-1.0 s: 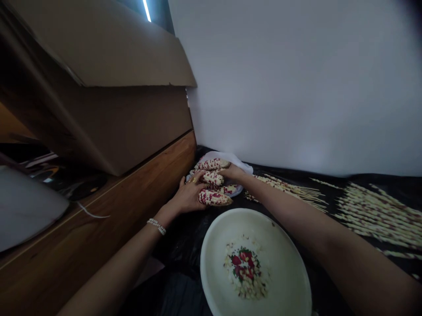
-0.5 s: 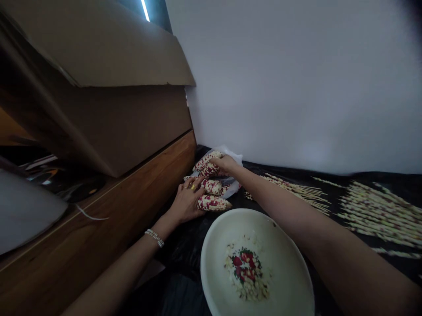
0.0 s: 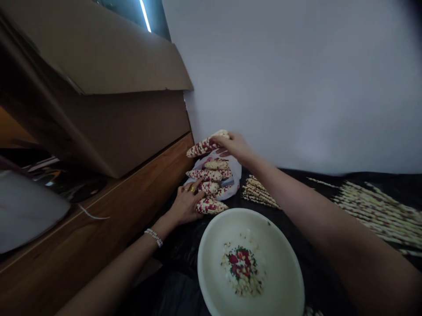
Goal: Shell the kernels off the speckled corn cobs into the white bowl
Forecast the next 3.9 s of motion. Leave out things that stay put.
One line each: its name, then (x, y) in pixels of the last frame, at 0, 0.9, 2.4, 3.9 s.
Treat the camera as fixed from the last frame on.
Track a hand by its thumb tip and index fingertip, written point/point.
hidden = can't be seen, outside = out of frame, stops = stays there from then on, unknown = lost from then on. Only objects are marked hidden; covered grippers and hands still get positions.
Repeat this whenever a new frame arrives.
red and white speckled corn cob: (208, 144) (253, 186) (303, 229) (301, 243)
red and white speckled corn cob: (210, 206) (208, 195) (215, 185) (220, 217)
red and white speckled corn cob: (205, 187) (206, 181) (213, 180) (215, 205)
left hand: (202, 211)/(204, 197) (201, 207)/(204, 190) (226, 189)/(222, 174) (270, 273)/(272, 261)
right hand: (212, 139)/(214, 142) (270, 200)/(269, 181) (299, 220)/(285, 226) (282, 266)/(277, 256)

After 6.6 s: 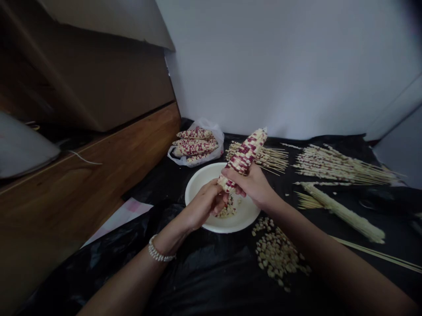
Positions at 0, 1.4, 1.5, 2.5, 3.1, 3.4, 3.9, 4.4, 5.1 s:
left hand: (227, 186)/(228, 191) (225, 193)/(227, 191) (225, 196)/(226, 191) (223, 189)/(221, 189) (224, 190)/(222, 185) (225, 177)/(224, 187) (223, 182)/(226, 183) (218, 192)/(219, 185) (221, 185)/(223, 185)

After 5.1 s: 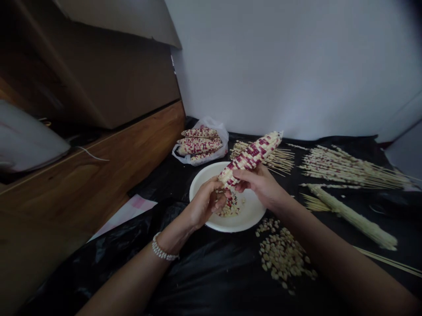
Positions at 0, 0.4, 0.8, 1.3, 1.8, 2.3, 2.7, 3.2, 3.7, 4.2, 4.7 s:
left hand: (226, 184)/(228, 184) (228, 183)/(229, 188) (228, 184)/(229, 188) (227, 186)/(229, 181) (226, 196)/(229, 187) (229, 187)/(230, 186) (227, 196)/(231, 184) (230, 191)/(233, 187) (228, 193)/(230, 187) (232, 183)/(231, 186) (232, 189)/(230, 183)
right hand: (229, 173)/(233, 174) (224, 179)/(233, 176) (225, 179)/(232, 176) (231, 173)/(234, 175) (228, 180)/(233, 178) (231, 175)/(233, 176) (231, 174)/(233, 176) (233, 173)/(235, 175) (228, 179)/(234, 178) (229, 177)/(235, 177) (223, 185)/(229, 173)

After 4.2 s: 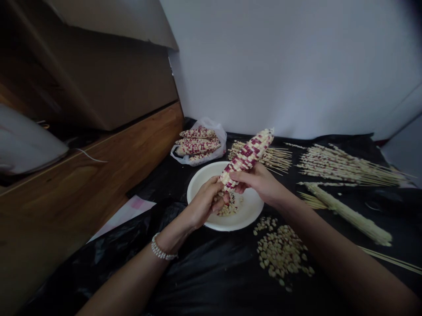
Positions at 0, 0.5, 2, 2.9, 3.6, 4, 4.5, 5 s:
red and white speckled corn cob: (247, 160) (238, 159) (241, 181) (240, 185) (241, 185) (241, 185) (244, 185) (245, 189)
left hand: (228, 183)/(228, 185) (229, 188)/(227, 183) (222, 175)/(221, 182) (220, 186)/(221, 183) (221, 186)/(221, 185) (221, 192)/(222, 185) (225, 186)/(226, 184) (224, 187)/(228, 189)
right hand: (226, 176)/(232, 176) (220, 185)/(226, 172) (238, 187)/(227, 167) (245, 186)/(230, 172) (245, 187)/(231, 173) (246, 189)/(230, 171) (246, 194)/(234, 180) (248, 199)/(242, 190)

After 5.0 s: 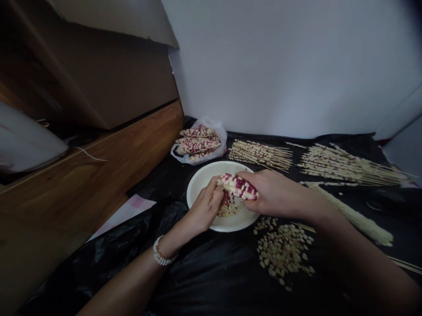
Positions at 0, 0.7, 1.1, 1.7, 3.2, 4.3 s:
red and white speckled corn cob: (245, 189) (247, 189) (244, 187) (239, 189) (251, 156) (245, 159)
left hand: (224, 187)/(228, 189) (224, 180)/(227, 183) (225, 180)/(225, 180) (221, 193)/(219, 184) (227, 180)/(232, 176) (227, 182)/(227, 181)
right hand: (248, 199)/(242, 190) (248, 200)/(238, 191) (249, 194)/(234, 179) (243, 194)/(228, 175) (244, 149)/(244, 154) (232, 161)/(234, 158)

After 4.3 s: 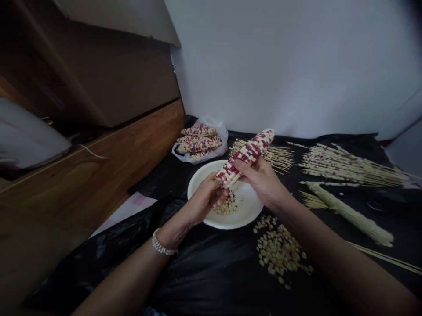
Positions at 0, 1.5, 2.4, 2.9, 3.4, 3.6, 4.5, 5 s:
red and white speckled corn cob: (245, 158) (243, 160) (245, 157) (241, 165) (239, 166) (239, 166) (245, 159) (244, 159)
left hand: (227, 181)/(227, 180) (221, 194)/(221, 183) (229, 182)/(228, 188) (233, 186)/(235, 191) (231, 193)/(234, 192) (228, 196)/(231, 192) (230, 194)/(232, 187) (229, 193)/(229, 190)
right hand: (232, 159)/(235, 156) (224, 171)/(236, 161) (231, 162)/(241, 156) (229, 164)/(238, 158) (226, 168)/(239, 162) (226, 169)/(238, 162) (232, 160)/(242, 156) (228, 167)/(242, 154)

